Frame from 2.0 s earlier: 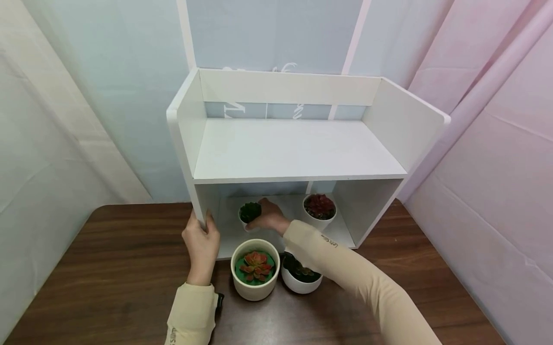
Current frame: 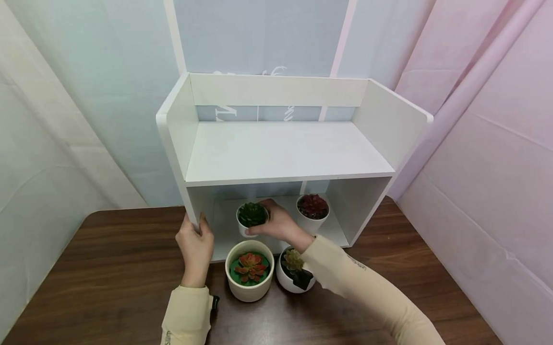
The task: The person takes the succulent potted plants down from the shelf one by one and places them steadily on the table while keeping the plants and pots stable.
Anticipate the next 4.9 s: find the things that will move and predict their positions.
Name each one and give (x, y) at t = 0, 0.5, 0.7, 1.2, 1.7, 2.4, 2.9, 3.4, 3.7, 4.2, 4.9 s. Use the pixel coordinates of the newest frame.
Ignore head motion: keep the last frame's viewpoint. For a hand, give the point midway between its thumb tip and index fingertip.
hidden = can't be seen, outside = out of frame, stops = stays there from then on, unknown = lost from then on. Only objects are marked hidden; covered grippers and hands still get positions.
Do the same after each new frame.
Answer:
green succulent in white pot: (252, 218) (256, 218) (258, 220) (261, 227) (261, 238) (263, 254) (263, 269) (262, 284) (260, 290) (260, 302) (258, 325)
right hand: (254, 219) (259, 219) (261, 221) (264, 228) (264, 241) (266, 259) (266, 275) (264, 290) (263, 295) (262, 310) (262, 332)

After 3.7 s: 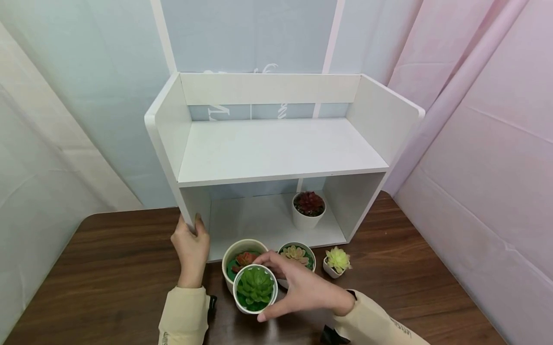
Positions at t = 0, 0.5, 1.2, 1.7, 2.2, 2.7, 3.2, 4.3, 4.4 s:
green succulent in white pot: (255, 288) (254, 301) (253, 324) (253, 328) stops
right hand: (258, 294) (257, 308) (257, 331) (256, 332) (255, 335) (255, 335) (256, 336) (266, 323) (267, 321)

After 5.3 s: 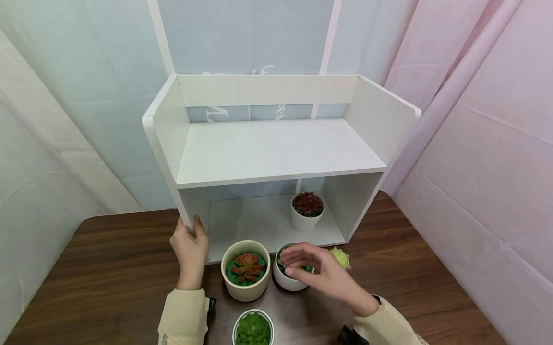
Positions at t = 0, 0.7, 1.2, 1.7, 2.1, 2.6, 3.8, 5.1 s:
right hand: (289, 264) (311, 235) (318, 223) (320, 221) (321, 218) (321, 215) (317, 209) (314, 208)

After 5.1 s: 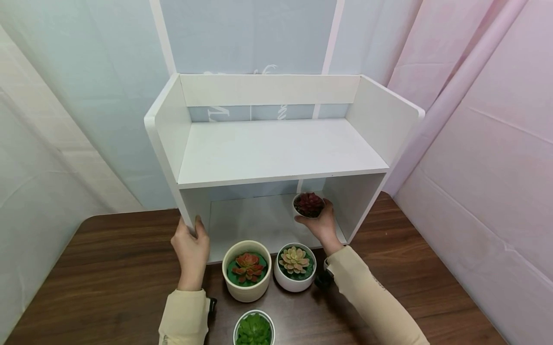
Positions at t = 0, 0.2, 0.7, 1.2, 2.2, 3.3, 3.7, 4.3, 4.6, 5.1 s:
pink-red succulent in white pot with pebbles: (308, 209) (310, 209) (311, 209) (309, 208) (304, 210) (297, 223) (294, 230) (296, 243) (297, 249) (301, 265)
right hand: (316, 209) (317, 209) (318, 208) (316, 208) (310, 211) (303, 226) (300, 234) (301, 247) (303, 254) (306, 271)

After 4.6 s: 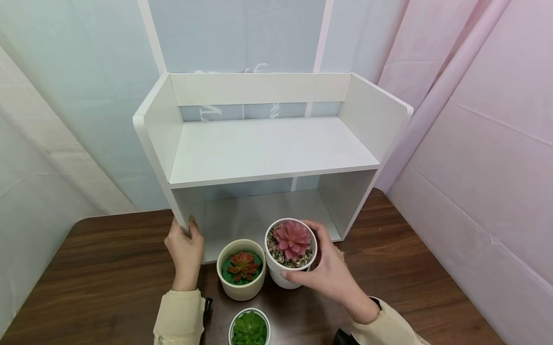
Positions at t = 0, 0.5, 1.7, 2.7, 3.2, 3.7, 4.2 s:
pink-red succulent in white pot with pebbles: (290, 246) (294, 262) (302, 292) (303, 305) (303, 307) (303, 305) hidden
right hand: (296, 251) (299, 268) (307, 298) (306, 311) stops

